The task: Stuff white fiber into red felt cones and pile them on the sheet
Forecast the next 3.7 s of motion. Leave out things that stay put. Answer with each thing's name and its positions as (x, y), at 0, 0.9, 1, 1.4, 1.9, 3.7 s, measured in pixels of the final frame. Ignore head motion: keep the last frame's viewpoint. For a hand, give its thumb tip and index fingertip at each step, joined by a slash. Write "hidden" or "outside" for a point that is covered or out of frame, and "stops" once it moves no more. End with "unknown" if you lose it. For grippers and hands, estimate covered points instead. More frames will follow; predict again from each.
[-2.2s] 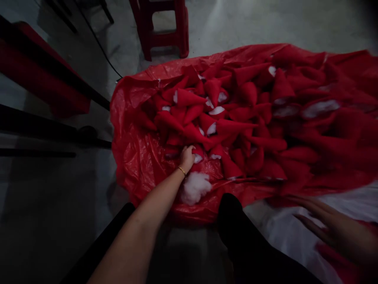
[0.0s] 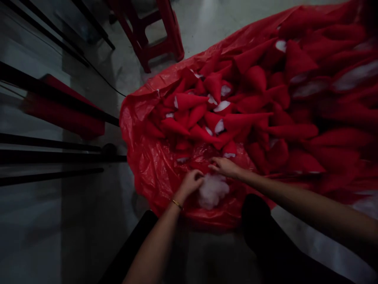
red felt cone: (199, 168) (207, 170) (207, 171) (209, 169) (195, 171) (206, 175)
white fiber clump: (213, 190) (213, 190) (213, 190) (213, 190) (213, 190) (243, 165)
left hand: (201, 179)/(204, 177) (203, 157)/(207, 159) (201, 159)/(205, 159) (204, 160)/(208, 156) (190, 157)/(194, 157) (200, 165)/(203, 164)
right hand: (212, 169)/(211, 166) (220, 166)/(218, 164) (222, 167)/(218, 166) (211, 177)/(208, 173) (226, 184)/(220, 168) (243, 168)/(241, 168)

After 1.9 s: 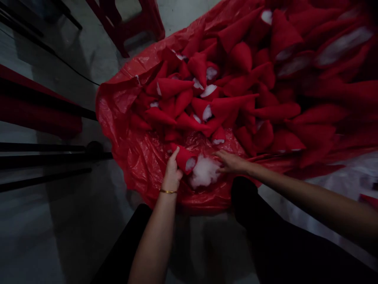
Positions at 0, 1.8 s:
red felt cone: (185, 160) (196, 163)
white fiber clump: (204, 171) (226, 151)
left hand: (179, 147)/(183, 147) (190, 154)/(193, 153)
right hand: (216, 170)/(211, 155) (231, 153)/(229, 153)

